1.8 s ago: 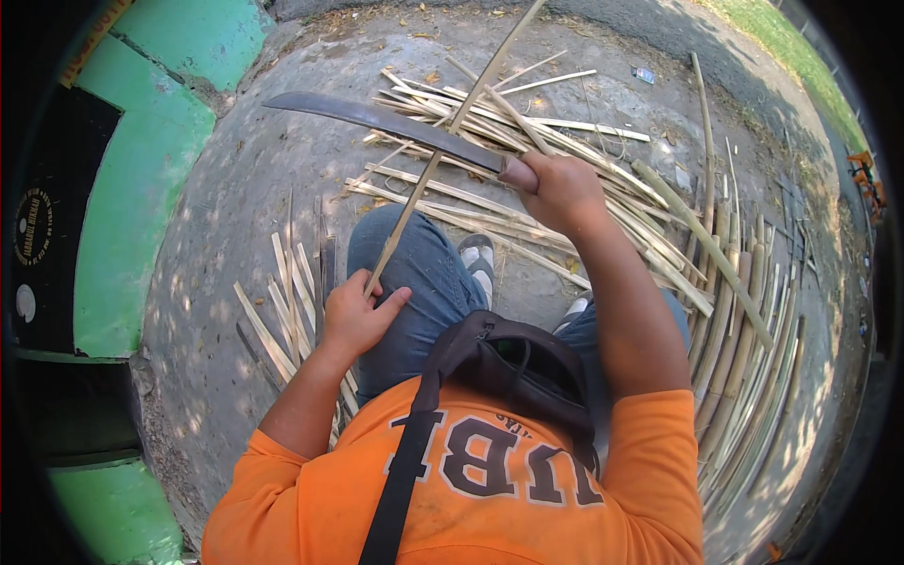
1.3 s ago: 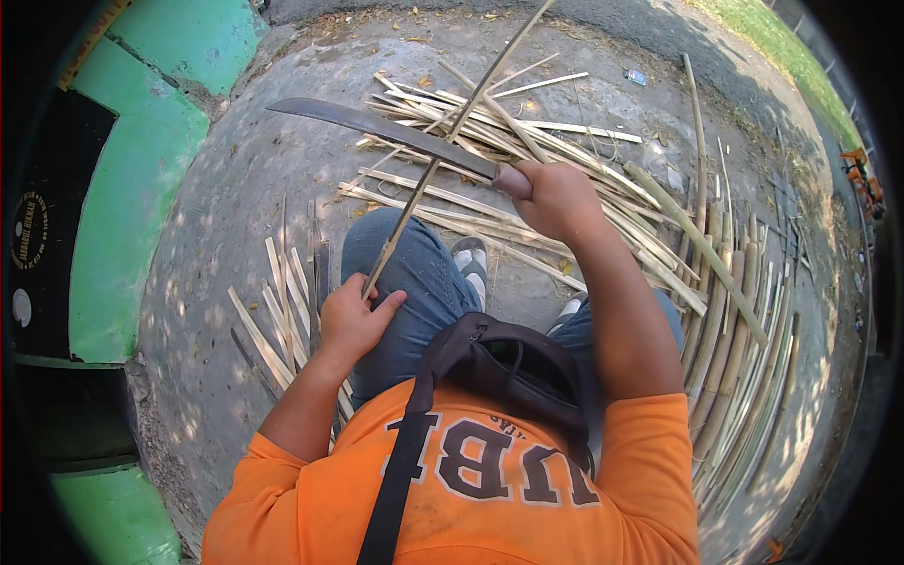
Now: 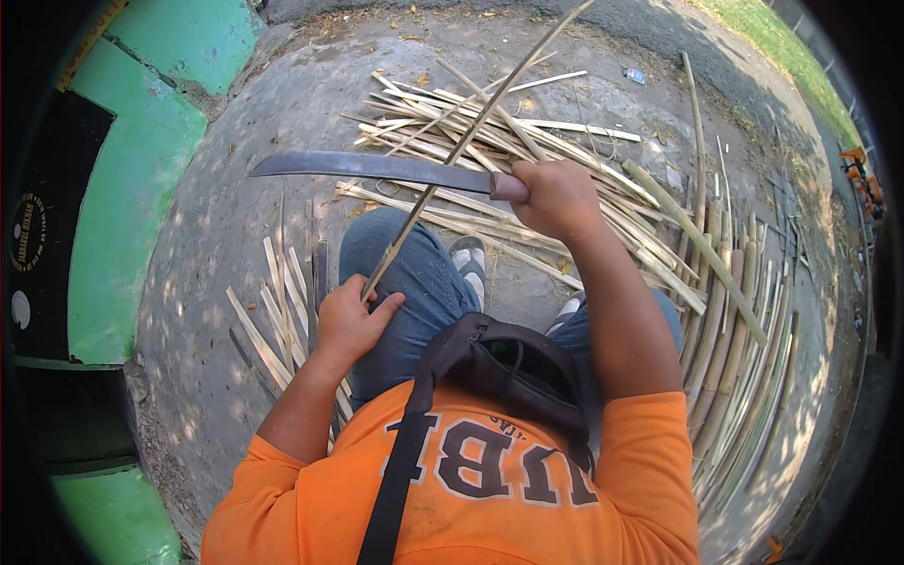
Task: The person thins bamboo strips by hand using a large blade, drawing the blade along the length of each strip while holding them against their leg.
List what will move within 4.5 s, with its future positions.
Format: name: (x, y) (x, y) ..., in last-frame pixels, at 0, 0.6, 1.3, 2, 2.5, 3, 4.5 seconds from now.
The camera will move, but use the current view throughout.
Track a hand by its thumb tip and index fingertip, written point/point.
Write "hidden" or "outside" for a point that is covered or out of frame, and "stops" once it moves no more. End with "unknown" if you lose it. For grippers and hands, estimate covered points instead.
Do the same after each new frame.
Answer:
machete with wooden handle: (403, 169) (418, 150) (496, 72) (566, 47) (419, 158) (417, 150) (387, 197)
long bamboo strip: (456, 153) (467, 153) (482, 130) (495, 139) (483, 139) (463, 138) (453, 139)
right hand: (518, 188)/(525, 179) (534, 181)/(539, 173) (574, 148)/(581, 146) (599, 136)/(609, 134) (530, 179)/(538, 171) (528, 189)/(529, 176) (507, 208)/(509, 202)

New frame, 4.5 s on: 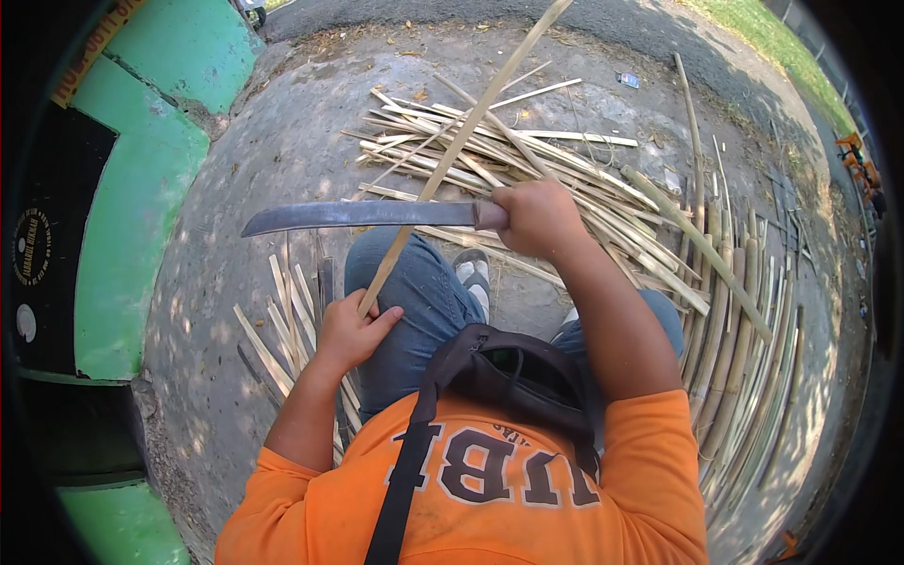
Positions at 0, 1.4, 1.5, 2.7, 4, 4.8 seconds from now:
machete with wooden handle: (388, 213) (461, 97) (455, 98) (394, 239) (394, 235) (419, 141)
long bamboo strip: (451, 154) (464, 147) (462, 146) (483, 156) (462, 146) (490, 128)
right hand: (506, 220)/(507, 214) (545, 170)/(552, 166) (541, 174)/(547, 169) (509, 226)/(511, 215) (516, 221)/(514, 212) (525, 199)/(535, 189)

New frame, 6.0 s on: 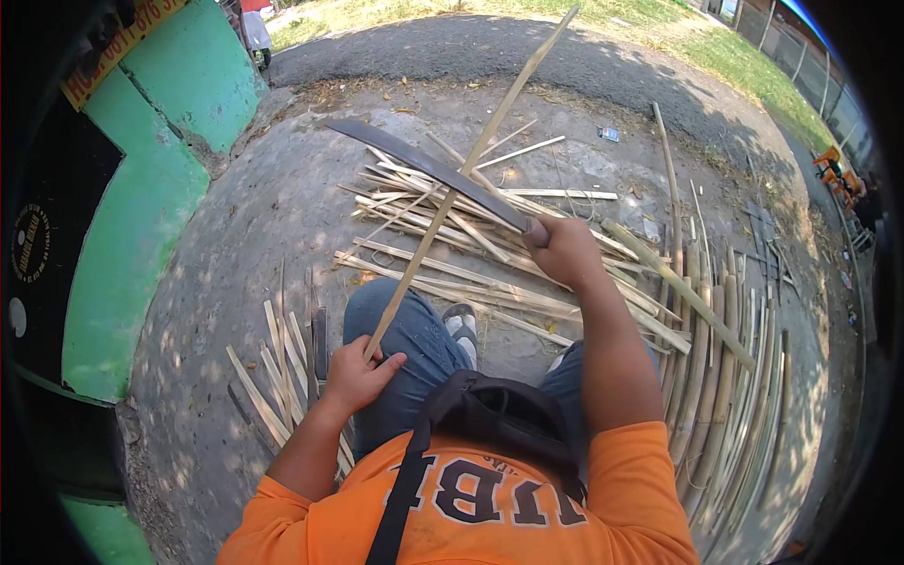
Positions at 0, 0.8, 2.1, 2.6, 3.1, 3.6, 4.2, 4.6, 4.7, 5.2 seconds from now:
machete with wooden handle: (452, 178) (440, 207) (415, 223) (457, 189) (407, 262) (548, 128) (523, 136) (416, 221) (406, 222) (388, 286)
long bamboo strip: (459, 181) (477, 198) (483, 196) (485, 207) (482, 196) (492, 201) (474, 193) (435, 194) (431, 198) (452, 196)
right hand: (531, 241)/(532, 231) (538, 245)/(545, 240) (512, 255)/(523, 247) (539, 240)/(548, 235) (513, 284)/(525, 274) (550, 237)/(557, 240) (539, 243)/(558, 244) (501, 281)/(524, 277) (504, 267)/(525, 262) (497, 276)/(501, 268)

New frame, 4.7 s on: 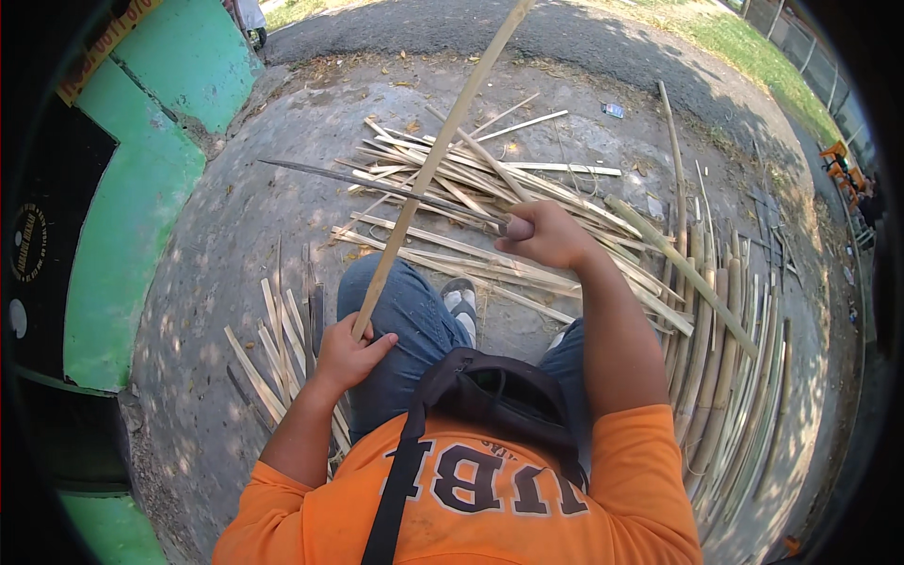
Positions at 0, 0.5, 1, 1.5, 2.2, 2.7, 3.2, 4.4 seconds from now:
machete with wooden handle: (403, 192) (384, 259) (456, 146) (430, 157) (508, 87) (510, 95) (522, 84) (412, 188)
long bamboo strip: (429, 168) (451, 166) (467, 163) (465, 171) (484, 188) (473, 183) (467, 186) (436, 179)
left hand: (396, 336)/(368, 338) (397, 337)/(369, 339) (398, 338)/(372, 339) (382, 363)/(360, 348) (362, 393)/(352, 377) (362, 397)/(349, 381) (363, 397)/(349, 381) (392, 350)/(362, 336)
right hand: (506, 240)/(527, 235) (498, 249)/(502, 241) (540, 208)/(548, 203) (533, 211)/(540, 206) (534, 181)/(549, 189) (540, 180)/(556, 187) (526, 181)/(540, 193) (513, 222)/(519, 218)

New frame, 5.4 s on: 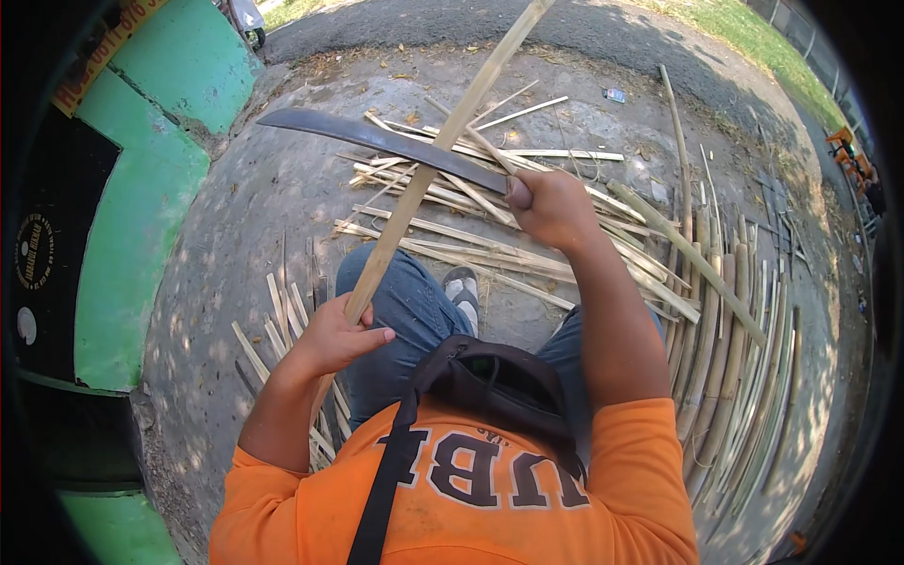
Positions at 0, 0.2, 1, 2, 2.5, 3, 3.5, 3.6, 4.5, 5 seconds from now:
machete with wooden handle: (412, 148) (389, 177) (359, 262) (468, 124) (413, 190) (590, 60) (631, 117) (629, 120) (597, 106) (401, 138)
long bamboo strip: (427, 169) (419, 172) (434, 180) (463, 187) (464, 177) (471, 173) (505, 199) (507, 201) (484, 185) (444, 162)
left hand: (394, 331)/(367, 320) (393, 326)/(366, 317) (399, 313)/(369, 310) (371, 365)/(344, 358) (360, 373)/(333, 368) (351, 407)/(327, 389) (358, 405)/(339, 387) (358, 397)/(342, 383) (341, 339)/(336, 339) (358, 331)/(356, 340)
right hand: (513, 197)/(520, 194) (494, 215)/(504, 209) (467, 254)/(473, 242) (534, 191)/(541, 187) (528, 208)/(532, 198) (572, 147)/(578, 158) (582, 128)/(564, 138) (578, 131)/(565, 140) (547, 139)/(543, 146) (507, 199)/(518, 191)

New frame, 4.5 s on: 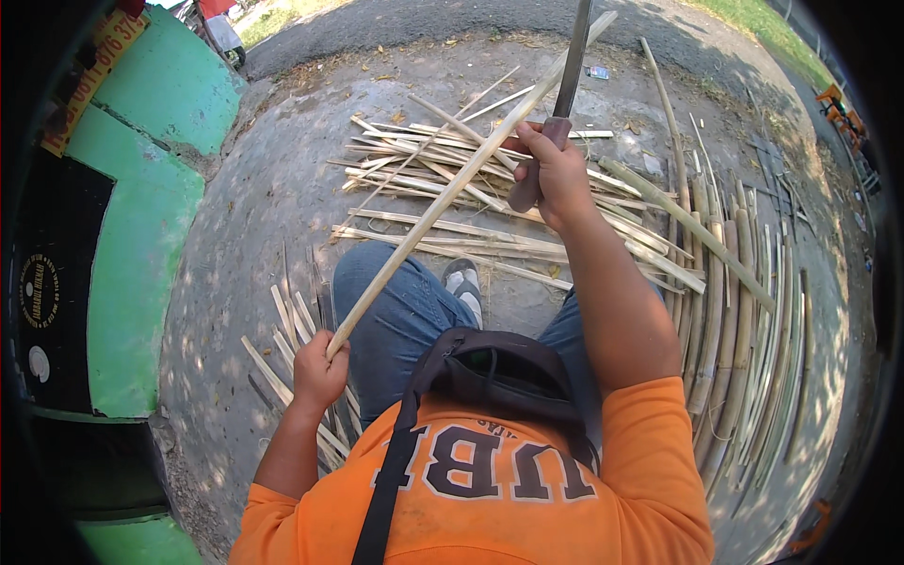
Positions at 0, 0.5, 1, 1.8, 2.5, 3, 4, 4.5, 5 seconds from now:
machete with wooden handle: (569, 82) (378, 138) (396, 158) (394, 184) (415, 140) (389, 206) (498, 59) (445, 129) (428, 125)
long bamboo strip: (466, 174) (427, 157) (413, 155) (422, 164) (427, 165) (438, 162) (468, 153) (477, 158) (476, 160)
left hand: (343, 341)/(339, 342) (360, 332)/(359, 341) (362, 331)/(362, 338) (365, 333)/(360, 345) (366, 333)/(360, 344) (368, 335)/(363, 345) (371, 337)/(365, 346) (380, 341)/(365, 347) (382, 340)/(365, 349)
right hand: (522, 120)/(521, 128) (490, 186)/(500, 176) (495, 187)/(501, 180) (499, 202)/(508, 193) (508, 180)/(518, 175) (501, 194)/(508, 187) (542, 148)/(563, 155) (538, 172)/(557, 167) (528, 167)/(547, 163)

